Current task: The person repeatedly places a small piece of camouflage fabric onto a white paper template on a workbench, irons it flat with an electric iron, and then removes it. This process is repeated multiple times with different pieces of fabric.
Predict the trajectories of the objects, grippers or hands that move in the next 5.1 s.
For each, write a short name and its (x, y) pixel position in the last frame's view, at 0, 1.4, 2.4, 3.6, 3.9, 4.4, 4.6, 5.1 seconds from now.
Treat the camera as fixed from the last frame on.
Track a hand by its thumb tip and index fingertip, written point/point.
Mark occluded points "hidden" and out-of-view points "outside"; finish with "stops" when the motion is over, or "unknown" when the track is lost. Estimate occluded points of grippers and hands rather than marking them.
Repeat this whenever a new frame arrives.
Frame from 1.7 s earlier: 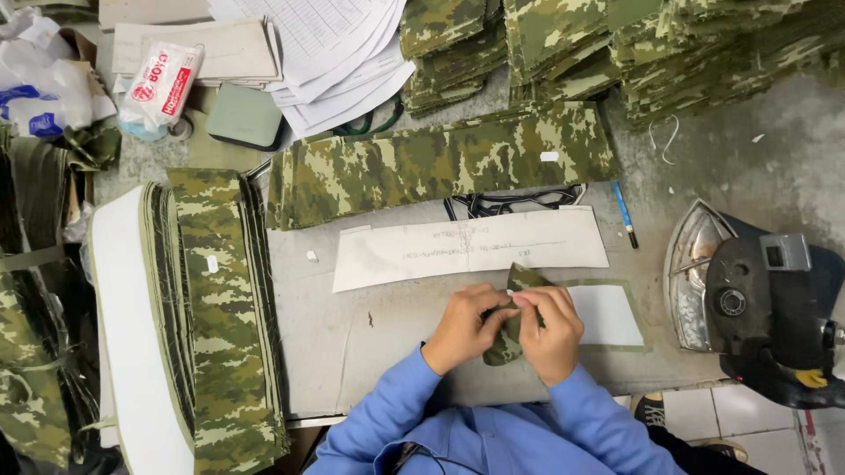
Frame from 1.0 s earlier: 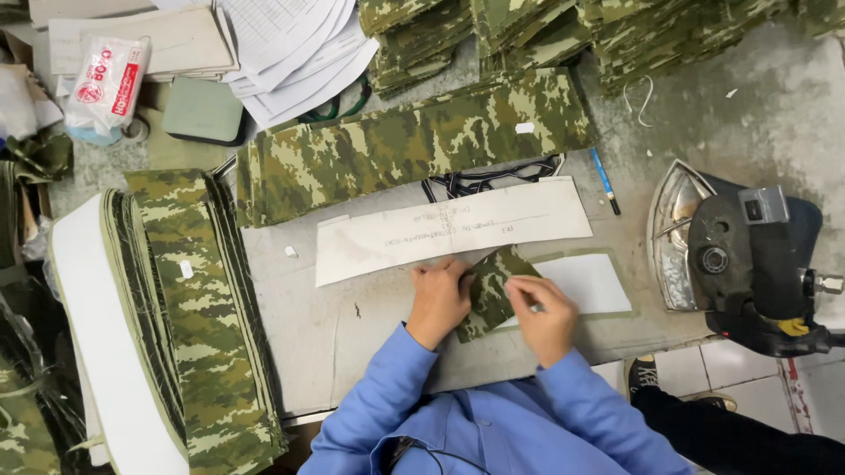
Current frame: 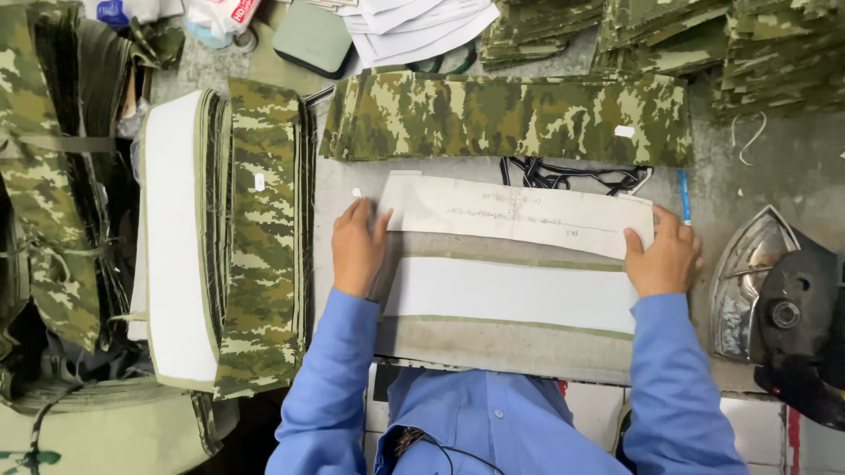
white paper template: (518, 214) (535, 296) (498, 295) (523, 281) stops
electric steam iron: (790, 310) (790, 310) (790, 310) (790, 310) (790, 310) (790, 310) (790, 310) (681, 329)
thread snips with cord: hidden (618, 202) (444, 226) (639, 248) (634, 251) (635, 216) (641, 203) (641, 203)
left hand: (388, 214)/(368, 199) (398, 286)/(393, 281) (420, 290)/(426, 271) (589, 271)/(585, 267) (606, 264)/(608, 269) (613, 281)/(612, 281) (600, 289)/(615, 278) (580, 285)/(589, 276)
right hand: (630, 234)/(656, 211) (659, 250)/(637, 238) (430, 254)/(445, 220) (630, 272)/(639, 237) (626, 273)/(632, 240) (640, 256)/(638, 196) (818, 259)/outside (686, 329)/(702, 294)

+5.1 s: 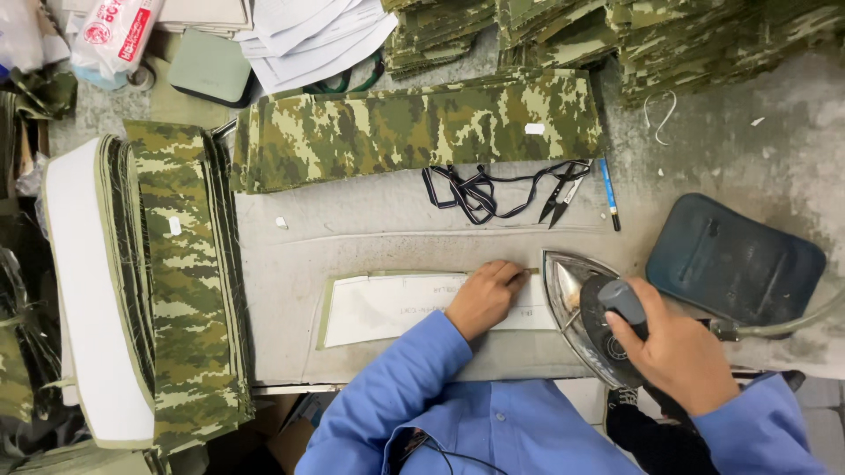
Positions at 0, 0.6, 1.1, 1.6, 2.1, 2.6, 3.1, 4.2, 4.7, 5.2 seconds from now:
white paper template: (429, 298) (429, 298) (429, 298) (429, 298) (429, 298) (429, 298) (469, 306) (460, 217) stops
electric steam iron: (607, 323) (467, 291) (409, 285) (533, 340) (611, 310) (736, 293) (723, 295) stops
camouflage fabric piece with white lining: (422, 272) (422, 272) (422, 272) (422, 272) (422, 272) (422, 272) (422, 272) (466, 307) (558, 258) (441, 129)
left hand: (518, 285)/(526, 276) (387, 294)/(398, 286) (350, 303)/(348, 294) (370, 298)/(368, 288) (512, 293)/(521, 273) (507, 303)/(509, 269) (322, 317)/(312, 303) (301, 323)/(290, 313) (450, 328)/(452, 316) (346, 106)/(335, 100)
right hand: (613, 322)/(627, 283) (455, 313)/(453, 271) (391, 310)/(387, 270) (530, 368)/(525, 322) (606, 310)/(622, 272) (747, 264)/(815, 231) (583, 298)/(614, 283) (381, 334)/(372, 323) (570, 294)/(626, 256) (563, 139)/(571, 125)

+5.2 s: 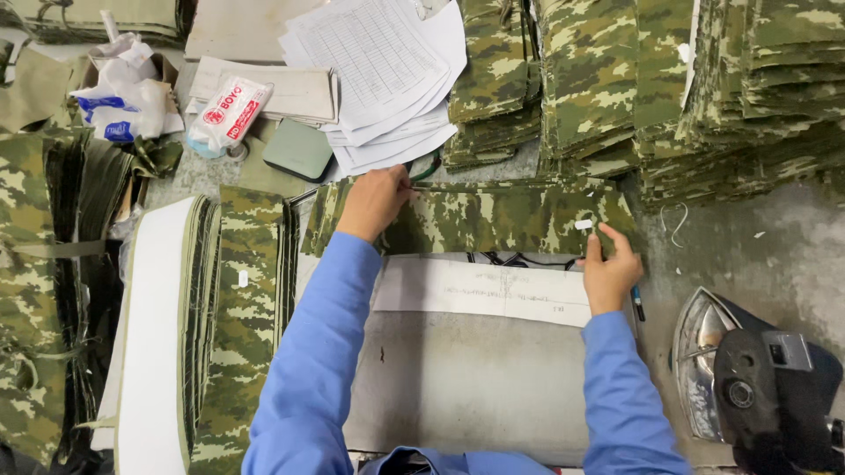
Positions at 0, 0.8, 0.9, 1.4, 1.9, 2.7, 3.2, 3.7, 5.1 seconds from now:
camouflage fabric piece with white lining: (488, 219) (471, 220) stops
camouflage fabric piece with white lining: (156, 336) (156, 336) (154, 343) (162, 380) (489, 419) (487, 390) (487, 390) (487, 390) (529, 384)
left hand: (410, 194)/(402, 188) (160, 411)/(122, 437) (155, 412)/(120, 436) (176, 449)/(157, 427) (411, 398)/(409, 388) (226, 186)/(222, 181) outside unknown
right hand: (593, 237)/(599, 226) (572, 363)/(573, 354) (572, 364)/(573, 354) (542, 376)/(552, 357) (564, 408)/(576, 392) outside (707, 205)/(698, 198) unknown

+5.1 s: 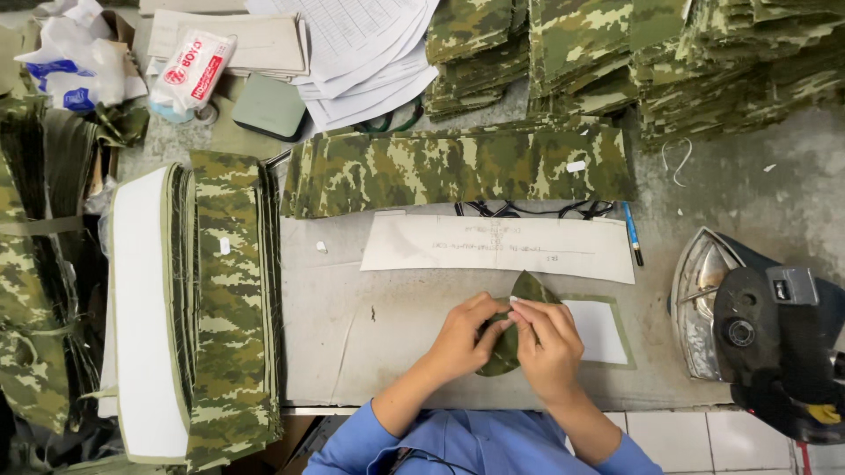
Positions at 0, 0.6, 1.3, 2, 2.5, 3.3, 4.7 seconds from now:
white paper template: (498, 244) (498, 244) (498, 244) (498, 244) (502, 250) (472, 334) (463, 334)
thread snips with cord: hidden hidden hidden hidden hidden (585, 232) (378, 284)
camouflage fabric piece with white lining: (515, 330) (511, 337) (513, 317) (491, 326) (450, 310) stops
left hand: (504, 324)/(512, 315) (506, 316)/(512, 310) (468, 306)/(471, 297) (351, 329)/(349, 334) (374, 249)/(366, 244) (344, 342)/(338, 342) (350, 344)/(357, 327)
right hand: (515, 312)/(513, 306) (521, 300)/(519, 304) (482, 331)/(490, 319) (614, 334)/(630, 316) (621, 265)/(631, 245) (609, 342)/(602, 327) (367, 305)/(378, 276)

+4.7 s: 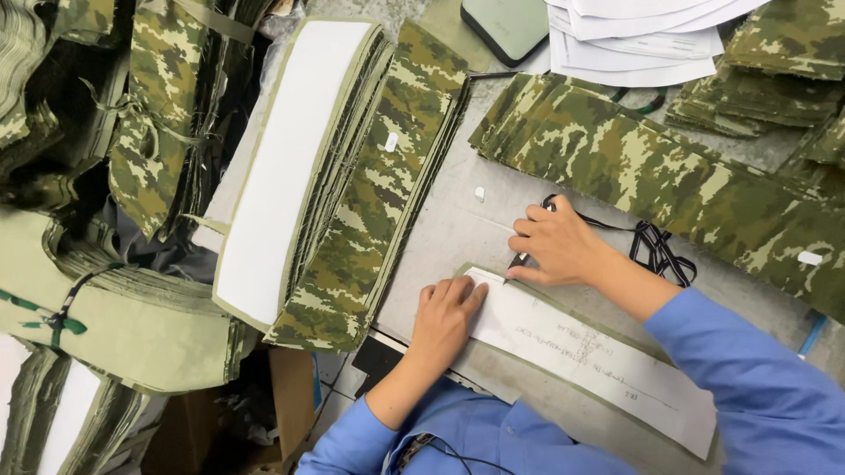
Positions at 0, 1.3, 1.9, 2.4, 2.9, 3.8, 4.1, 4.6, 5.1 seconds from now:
electric steam iron: outside outside outside outside outside (645, 370) (617, 355) (579, 336) outside
thread snips with cord: (520, 257) (702, 350) (700, 353) (716, 336) (742, 326) stops
left hand: (470, 302)/(484, 289) (666, 357)/(667, 358) (670, 365)/(673, 360) (672, 375)/(673, 373) (663, 374)/(673, 370) (524, 314)/(534, 310) (507, 297)/(513, 289) (503, 311)/(503, 278) (489, 300)/(487, 279)
right hand: (506, 274)/(528, 251) (697, 369)/(716, 342) (698, 372)/(713, 342) (723, 368)/(728, 319) outside (623, 371)/(622, 323) (598, 358)/(599, 312) (556, 346)/(550, 299) outside

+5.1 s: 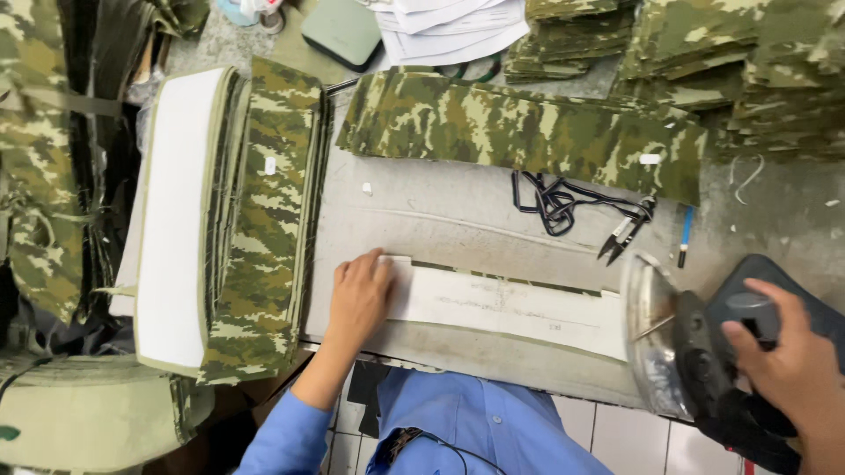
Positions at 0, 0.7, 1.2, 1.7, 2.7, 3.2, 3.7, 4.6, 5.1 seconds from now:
white paper template: (502, 306) (508, 294) (514, 215) stops
electric steam iron: (706, 350) (779, 336) stops
camouflage fabric piece with white lining: (502, 278) (502, 278) (541, 317) (615, 205) (512, 124) (523, 127) stops
camouflage fabric piece with white lining: (174, 218) (174, 218) (174, 218) (174, 218) (174, 218) (181, 220) (443, 440) (568, 304) (548, 306)
left hand: (395, 280)/(388, 262) (360, 287)/(361, 286) (415, 317)/(391, 270) (475, 189)/(481, 178) (349, 124)/(327, 103) (173, 273)/(139, 295) (452, 436)/(453, 411) (530, 289)/(527, 284) (552, 283)/(565, 279)
right hand: (725, 323)/(745, 287) (646, 313)/(665, 308) (458, 333)/(469, 287) (720, 204)/(840, 214) (632, 192)/(645, 169) (538, 296)/(542, 282) (512, 437)/(507, 381) (570, 304)/(612, 276) (570, 275)/(565, 270)

